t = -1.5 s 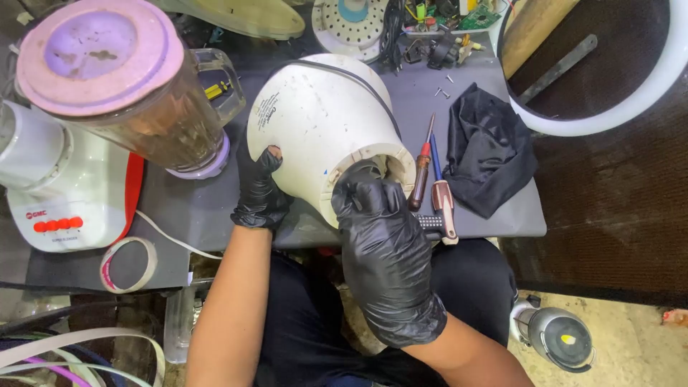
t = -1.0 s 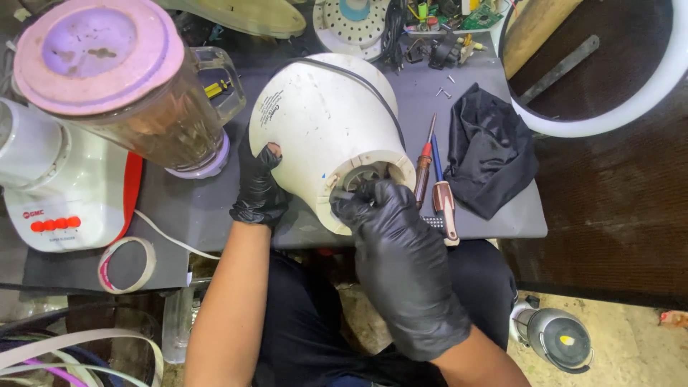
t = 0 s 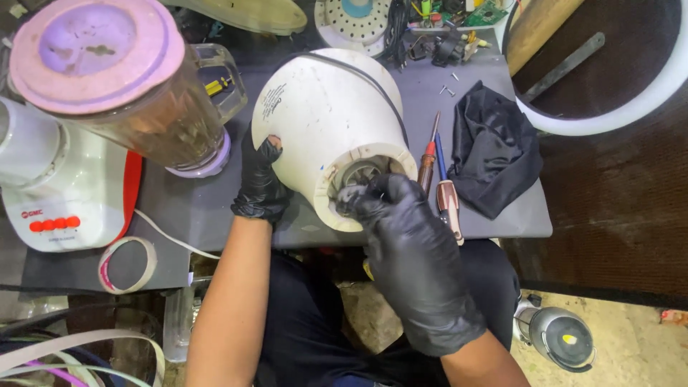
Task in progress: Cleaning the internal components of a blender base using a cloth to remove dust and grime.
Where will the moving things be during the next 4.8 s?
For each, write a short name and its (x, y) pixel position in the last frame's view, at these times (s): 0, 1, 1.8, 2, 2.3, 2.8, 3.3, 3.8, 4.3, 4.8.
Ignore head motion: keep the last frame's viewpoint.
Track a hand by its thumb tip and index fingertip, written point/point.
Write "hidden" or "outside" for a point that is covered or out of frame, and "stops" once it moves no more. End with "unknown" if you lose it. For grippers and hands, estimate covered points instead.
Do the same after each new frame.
grey and yellow cleaning cloth: (368, 268) (390, 236) hidden hidden hidden hidden hidden (377, 256) (376, 257) (380, 252)
left hand: (280, 133)/(276, 108) (278, 121)/(277, 104) (285, 126)/(275, 104) (300, 130)/(284, 105) (282, 131)/(277, 102) (277, 130)/(272, 105) (275, 130)/(274, 104) (281, 126)/(274, 111) (276, 123)/(279, 114) (283, 125)/(282, 111)
right hand: (376, 220)/(354, 190) (395, 184)/(406, 173) (357, 182)/(356, 158) (364, 181)/(368, 156) (364, 186)/(360, 152) (366, 183)/(378, 142) (414, 173)/(418, 133) (444, 179)/(412, 146) (396, 185)/(396, 155) (380, 174)/(383, 152)

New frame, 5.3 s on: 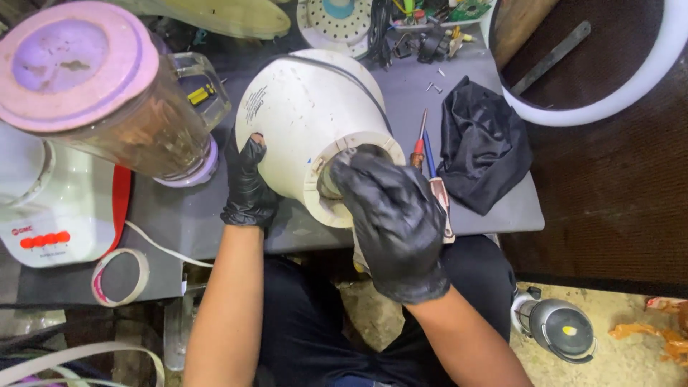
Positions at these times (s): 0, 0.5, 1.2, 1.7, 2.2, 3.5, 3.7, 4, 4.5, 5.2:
grey and yellow cleaning cloth: (360, 258) (359, 260) (352, 267) (350, 252) (356, 243) (377, 251) (370, 258) (354, 268) (350, 284) (397, 224)
left hand: (259, 136)/(256, 107) (258, 136)/(257, 108) (268, 130)/(251, 108) (269, 125)/(253, 101) (257, 134)/(253, 109) (276, 138)/(259, 115) (277, 143)/(260, 119) (269, 149)/(256, 130) (248, 144)/(251, 123) (259, 136)/(252, 112)
right hand: (352, 181)/(349, 167) (352, 197)/(338, 167) (364, 194)/(354, 175) (357, 174)/(359, 164) (372, 154)/(397, 154) (359, 199)/(367, 205) (356, 204)/(362, 198) (331, 224)/(346, 216) (316, 223)/(321, 213) (383, 188)/(387, 150)

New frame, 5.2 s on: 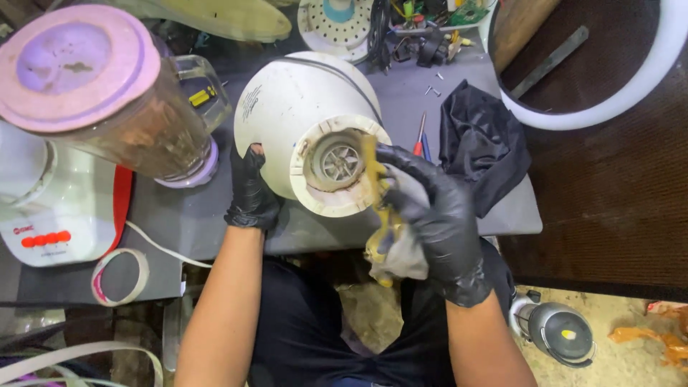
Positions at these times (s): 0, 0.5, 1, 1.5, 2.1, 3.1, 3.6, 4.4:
grey and yellow cleaning cloth: (394, 224) (341, 247) (331, 188) (353, 201) (379, 267) (364, 253) (375, 240) (376, 264)
left hand: (259, 137)/(253, 113) (271, 137)/(269, 114) (274, 139)/(273, 122) (289, 141)/(256, 107) (269, 144)/(260, 113) (261, 138)/(251, 116) (261, 145)/(252, 115) (270, 140)/(248, 115)
right hand: (380, 188)/(385, 150) (335, 217)/(338, 198) (343, 290)/(354, 280) (356, 357)/(370, 336) (379, 208)/(382, 161) (361, 207)/(359, 175) (386, 188)/(397, 152) (375, 211)/(380, 211)

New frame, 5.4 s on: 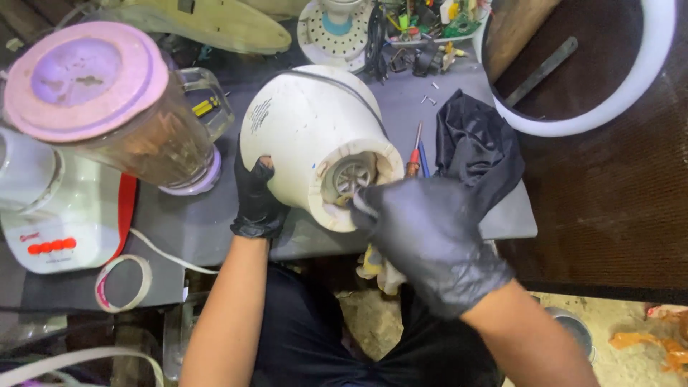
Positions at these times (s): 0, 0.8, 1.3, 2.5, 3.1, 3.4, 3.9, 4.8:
grey and yellow cleaning cloth: (381, 267) (373, 265) (381, 262) (376, 258) (382, 184) (371, 247) (367, 264) (357, 267)
left hand: (275, 144)/(256, 118) (280, 148)/(255, 124) (271, 158)/(258, 123) (263, 154)/(256, 125) (257, 152)/(256, 127) (257, 153)/(252, 126) (261, 173)/(263, 130) (282, 161)/(273, 148)
right hand: (342, 229)/(370, 234) (346, 214)/(351, 202) (370, 182)/(393, 176) (376, 178)/(384, 160) (364, 197)/(382, 192) (372, 189)/(371, 158) (378, 191)/(379, 166) (342, 226)/(355, 205)

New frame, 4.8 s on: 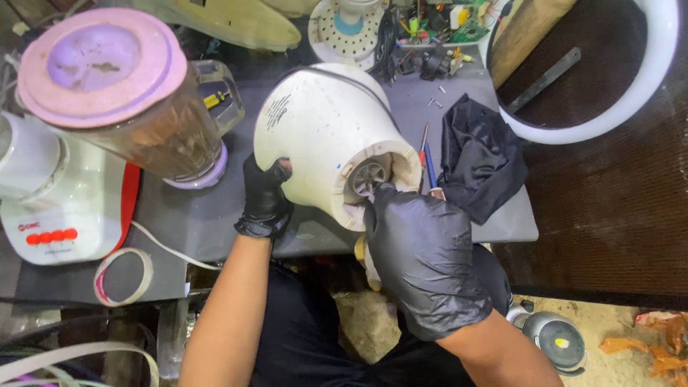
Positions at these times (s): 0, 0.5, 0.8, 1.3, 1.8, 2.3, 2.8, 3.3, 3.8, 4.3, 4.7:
grey and yellow cleaning cloth: (368, 261) (384, 236) (362, 202) (388, 237) (374, 234) (377, 229) (401, 264) (380, 254) (353, 261) (397, 206) (402, 257)
left hand: (292, 154)/(283, 141) (282, 154)/(279, 128) (286, 158)/(286, 130) (284, 155)/(285, 131) (271, 143)/(276, 122) (275, 144)/(276, 119) (278, 149)/(276, 140) (275, 150)/(275, 148) (275, 153)/(279, 150) (288, 156)/(286, 137) (281, 150)/(279, 135)
right hand: (354, 220)/(367, 200) (366, 198)/(398, 152) (342, 198)/(391, 178) (376, 187)/(382, 158) (388, 181)/(380, 155) (378, 195)/(373, 172) (368, 200)/(392, 216) (341, 197)/(330, 188) (342, 216)/(339, 218) (395, 222)/(403, 230) (402, 186)/(399, 160)

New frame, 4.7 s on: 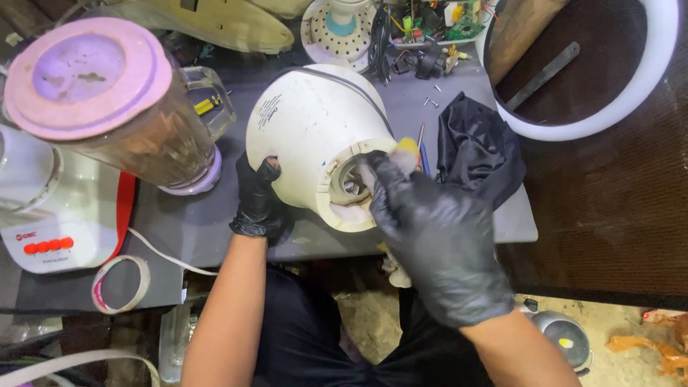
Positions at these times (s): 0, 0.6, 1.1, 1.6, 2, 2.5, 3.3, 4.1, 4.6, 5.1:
grey and yellow cleaning cloth: (394, 262) (394, 274) (377, 261) (393, 274) (381, 255) (364, 282) (334, 260) (400, 219) (380, 223) (367, 231)
left hand: (275, 154)/(273, 139) (281, 153)/(274, 147) (278, 150)/(274, 145) (285, 139)/(282, 137) (280, 142)/(279, 137) (274, 150)/(283, 142) (269, 148)/(275, 127) (270, 149)/(266, 125) (268, 145)/(271, 118) (261, 144)/(268, 123)
right hand: (393, 190)/(389, 164) (381, 221)/(380, 204) (365, 207)/(366, 186) (355, 223)/(359, 210) (377, 204)/(380, 192) (338, 220)/(358, 232) (334, 211)/(330, 190) (421, 161)/(419, 145) (395, 166)/(425, 133) (372, 155)/(386, 150)

